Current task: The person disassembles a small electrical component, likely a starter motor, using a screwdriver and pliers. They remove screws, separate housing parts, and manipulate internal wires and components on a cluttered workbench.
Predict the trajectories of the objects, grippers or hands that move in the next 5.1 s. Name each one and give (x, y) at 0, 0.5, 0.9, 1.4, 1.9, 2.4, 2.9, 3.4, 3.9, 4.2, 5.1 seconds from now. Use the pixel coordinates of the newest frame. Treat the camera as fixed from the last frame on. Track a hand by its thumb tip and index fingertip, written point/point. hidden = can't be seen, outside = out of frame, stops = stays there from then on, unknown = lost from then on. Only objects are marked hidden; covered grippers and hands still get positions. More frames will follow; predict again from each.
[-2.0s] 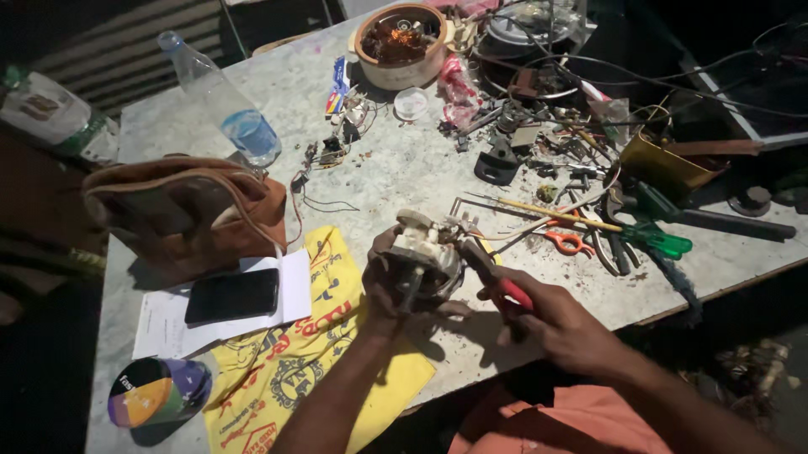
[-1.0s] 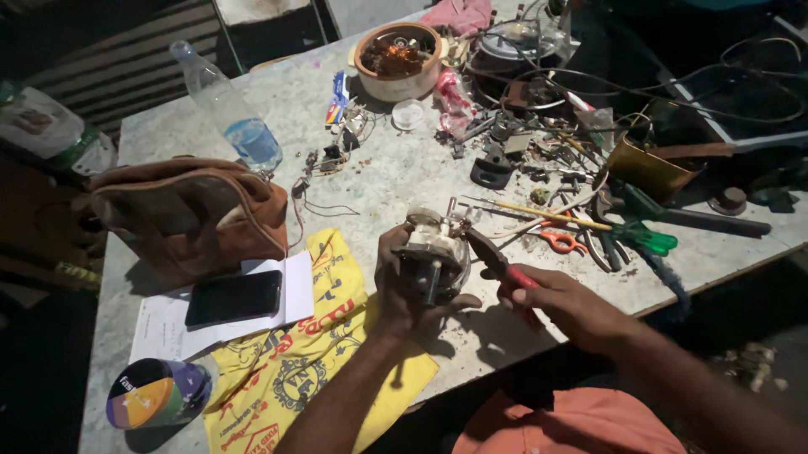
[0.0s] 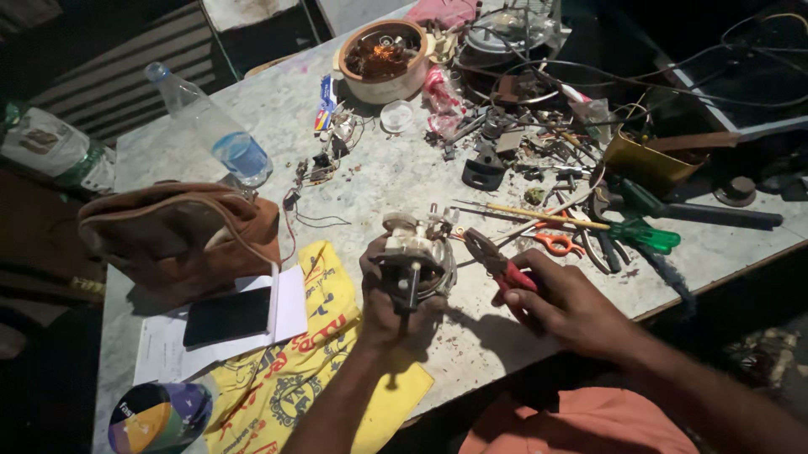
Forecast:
small metal electric motor: (415, 262) (424, 275) (424, 279) (418, 272) (426, 279) (423, 264) (429, 256) (430, 257) (425, 263) (428, 266) (431, 270)
red-handled pliers: (505, 272) (492, 267) (486, 264) (480, 252) (489, 249) (485, 242) (490, 247) (488, 246) (478, 243) stops
left hand: (448, 302)/(394, 241) (461, 318)/(399, 255) (429, 288)/(411, 249) (444, 305)/(387, 242) (443, 327)/(415, 246) (423, 308)/(415, 230) (427, 302)/(419, 227) (434, 298)/(421, 225) (435, 305)/(419, 231) (441, 309)/(416, 234) (447, 317)/(356, 221)
right hand: (508, 297)/(508, 289) (504, 295)/(506, 276) (520, 298)/(510, 276) (487, 270)/(501, 263) (504, 272)/(493, 251) (497, 259)/(496, 254) (503, 261)/(505, 263) (495, 262)/(503, 264) (493, 267)/(493, 247) (506, 272)/(492, 244) (499, 277)/(499, 248)

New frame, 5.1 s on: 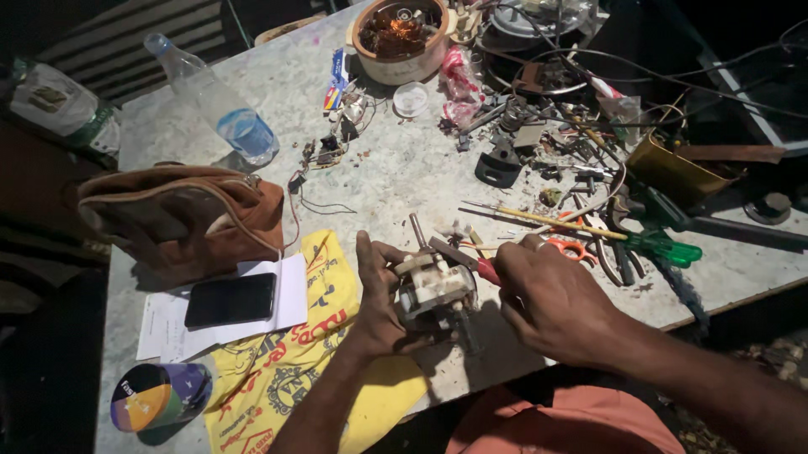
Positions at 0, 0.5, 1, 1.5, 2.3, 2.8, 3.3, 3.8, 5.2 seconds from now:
small metal electric motor: (436, 289) (439, 295) (424, 289) (410, 276) (361, 289) (352, 283) (364, 284) (370, 264) (421, 300)
red-handled pliers: (484, 267) (501, 266) (493, 248) (577, 168) (542, 248) (531, 246) (536, 241) (535, 249) hidden
white electrical cable: (571, 217) (571, 217) (558, 227) (521, 226) (495, 231) (495, 231) (495, 231) (495, 231) (500, 192)
small flat yellow tool: (477, 240) (477, 240) (477, 240) (477, 240) (477, 240) (477, 240) (477, 240) (477, 240) (473, 184)
left hand: (449, 338)/(359, 232) (450, 347)/(363, 247) (421, 342)/(348, 240) (397, 317)/(385, 222) (365, 330)/(362, 236) (356, 314)/(347, 224) (372, 324)/(356, 230) (379, 287)/(362, 242) (435, 308)/(429, 285)
right hand: (507, 302)/(510, 271) (496, 316)/(497, 280) (468, 302)/(484, 291) (562, 203)/(568, 202) (536, 283)/(533, 252) (503, 289)/(517, 264) (508, 275)/(522, 251) (500, 298)/(497, 274) (454, 226)/(455, 198)

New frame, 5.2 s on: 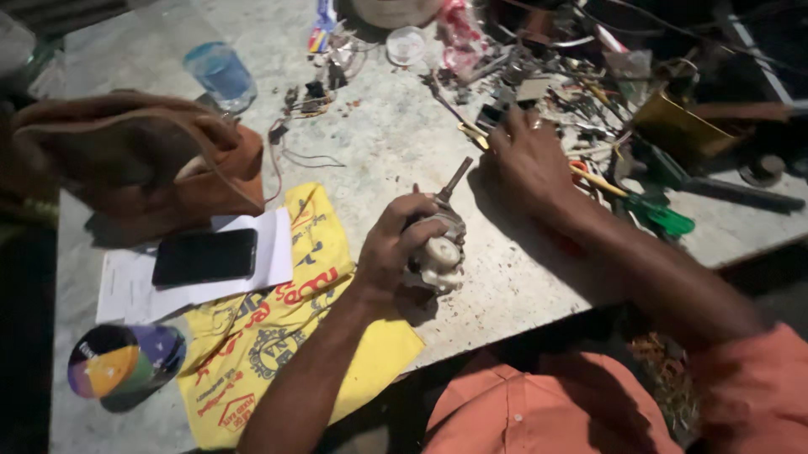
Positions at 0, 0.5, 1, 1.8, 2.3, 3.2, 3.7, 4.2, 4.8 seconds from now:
small metal electric motor: (433, 246) (453, 238) (456, 240) (467, 247) (482, 242) (479, 253) (479, 233) (482, 226) (482, 226)
long yellow screwdriver with green handle: (590, 178) (590, 178) (590, 178) (590, 178) (590, 178) (587, 179) (636, 159) (699, 252) (641, 300)
left hand: (445, 257)/(445, 228) (466, 258)/(473, 223) (470, 268)/(476, 215) (455, 273)/(497, 221) (488, 246)/(486, 199) (500, 211)/(479, 189) (499, 203)/(453, 174) (653, 332)/(622, 302) (581, 320)/(576, 298)
right hand: (471, 166)/(476, 131) (401, 403)/(363, 375) (374, 438)/(352, 410) (600, 383)/(573, 360) (646, 317)/(649, 288) (688, 219)/(700, 197) (688, 258)/(659, 230) (721, 279)/(681, 256) (709, 285)/(687, 267)

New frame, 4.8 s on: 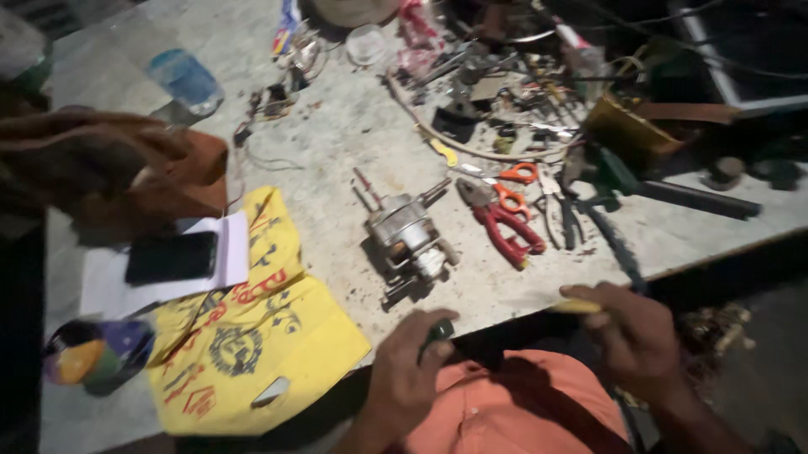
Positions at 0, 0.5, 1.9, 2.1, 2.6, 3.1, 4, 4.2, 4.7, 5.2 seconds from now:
small metal electric motor: (407, 237) (407, 237) (407, 237) (407, 237) (407, 237) (407, 237) (401, 228) (396, 219) (388, 210) (391, 211)
long yellow screwdriver with green handle: (574, 306) (509, 314) (500, 331) (502, 329) (493, 299) (491, 272) (498, 280) (501, 279) (490, 295) (485, 294)
left hand: (448, 339)/(452, 316) (416, 335)/(408, 310) (432, 377)/(425, 349) (430, 378)/(429, 355) (501, 378)/(503, 350) (379, 217)/(370, 192) (390, 206)/(397, 197) (380, 196)/(385, 187) (374, 188)/(383, 173) (376, 188)/(386, 175)
right hand: (582, 306)/(566, 287) (543, 331)/(522, 298) (520, 341)/(493, 316) (507, 343)/(488, 319) (493, 384)/(490, 338) (537, 361)/(536, 325) (542, 362)/(543, 327) (550, 364)/(550, 329) (544, 357)/(539, 330) (536, 353)/(534, 328)

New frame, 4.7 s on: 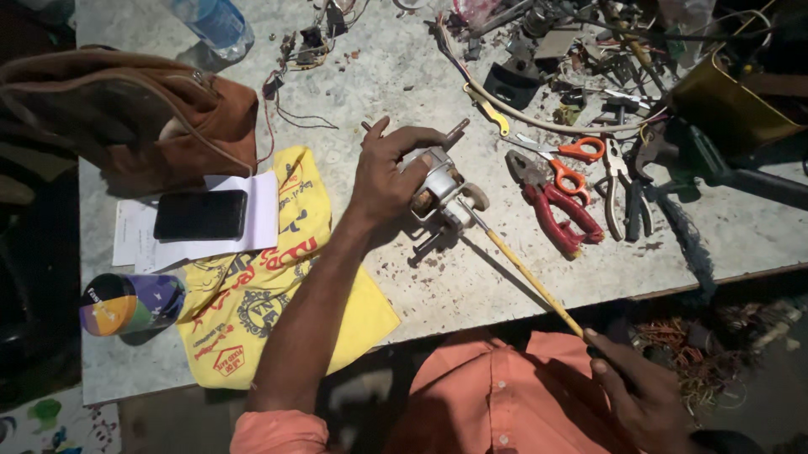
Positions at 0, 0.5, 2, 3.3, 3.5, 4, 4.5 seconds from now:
small metal electric motor: (437, 185) (439, 186) (429, 198) (430, 201) (429, 197) (426, 197) (415, 205)
long yellow screwdriver with green handle: (537, 285) (532, 282) (550, 280) (570, 261) (566, 251) (590, 252) (576, 244)
left hand: (428, 163)/(440, 145) (429, 163)/(441, 147) (406, 181)/(422, 165) (401, 185)/(418, 164) (397, 187)/(413, 167) (393, 185)/(408, 164) (415, 213)/(416, 188)
right hand: (598, 362)/(595, 332) (589, 358)/(590, 330) (630, 374)/(618, 328) (642, 318)/(654, 280) (647, 315)/(647, 279) (611, 281)/(620, 253) (596, 265)/(609, 233)

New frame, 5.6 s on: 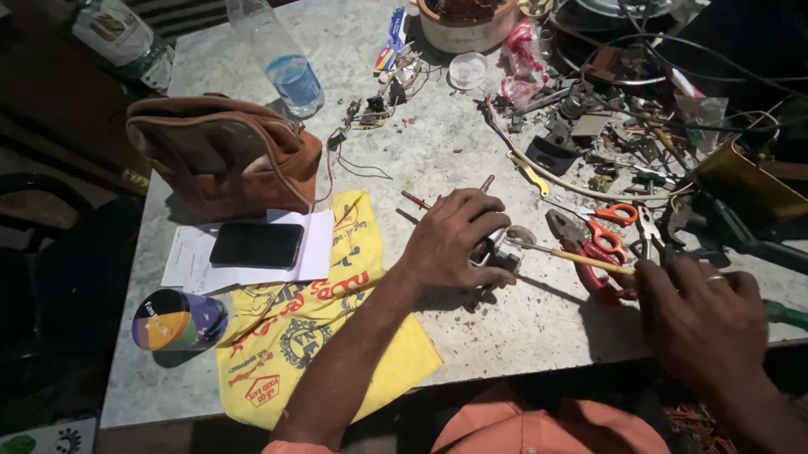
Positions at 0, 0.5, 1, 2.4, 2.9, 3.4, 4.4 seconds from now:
long yellow screwdriver with green handle: (631, 272) (632, 259) outside (593, 316) (592, 323) (593, 328) (609, 330)
left hand: (512, 283)/(503, 223) (510, 269)/(505, 223) (522, 263)/(521, 219) (516, 274)/(512, 217) (526, 272)/(508, 218) stops
right hand: (639, 289)/(647, 274) (649, 284)/(643, 257) (750, 268)/(751, 258) (664, 386)/(652, 346) (663, 400)/(657, 362) (663, 402)/(655, 364) (698, 408)/(690, 367)

